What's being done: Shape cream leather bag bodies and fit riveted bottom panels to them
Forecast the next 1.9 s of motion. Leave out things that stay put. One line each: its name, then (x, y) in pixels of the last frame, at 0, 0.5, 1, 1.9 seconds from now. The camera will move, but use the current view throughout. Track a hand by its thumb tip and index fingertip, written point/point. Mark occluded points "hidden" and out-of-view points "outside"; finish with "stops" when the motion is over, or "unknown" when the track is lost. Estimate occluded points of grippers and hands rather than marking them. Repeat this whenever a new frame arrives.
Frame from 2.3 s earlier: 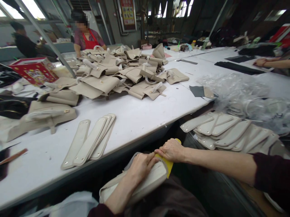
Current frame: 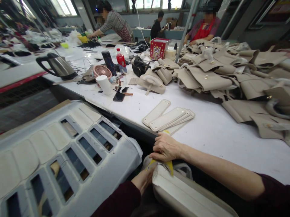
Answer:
cream leather bag body: hidden hidden (188, 194) (195, 206)
yellow plastic scraper: (167, 160) (167, 161) (168, 164) (172, 173)
right hand: (149, 158)/(160, 154) (150, 160)/(159, 155) (150, 159)/(159, 157) (158, 161)/(167, 166)

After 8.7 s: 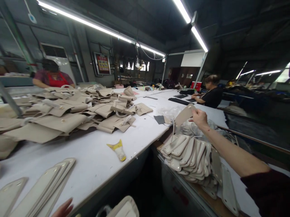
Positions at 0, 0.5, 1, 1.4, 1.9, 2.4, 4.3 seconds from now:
riveted cream bottom panel: (184, 115) (125, 111) (103, 128) (120, 125) outside outside outside
riveted cream bottom panel: (174, 133) (125, 131) (90, 151) (84, 165) stops
right hand: (191, 110)/(191, 113) (129, 103)/(129, 106) (116, 121)/(116, 121) (140, 116)/(139, 113) (138, 185)/(136, 184) (129, 206)/(134, 214) (125, 200)/(133, 209)

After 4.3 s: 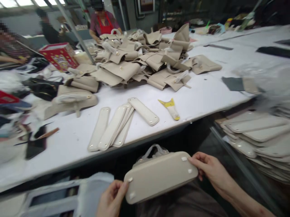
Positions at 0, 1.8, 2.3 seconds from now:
cream leather bag body: (154, 158) (155, 158) (159, 167)
right hand: (189, 157)/(192, 165) (192, 161)/(185, 155) (164, 188)/(155, 163)

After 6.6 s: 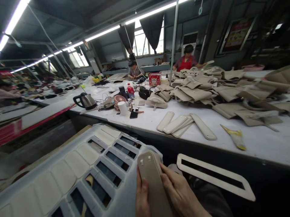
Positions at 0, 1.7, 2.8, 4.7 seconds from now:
cream leather bag body: (159, 175) hidden hidden (174, 194)
riveted cream bottom panel: (152, 184) (153, 197) (168, 197) outside
left hand: (143, 176)/(140, 168) (146, 197)/(138, 181) (152, 172)/(151, 159) (168, 165)/(172, 163)
right hand: (161, 173)/(156, 164) (161, 184)/(157, 177) (169, 176)/(174, 185) outside

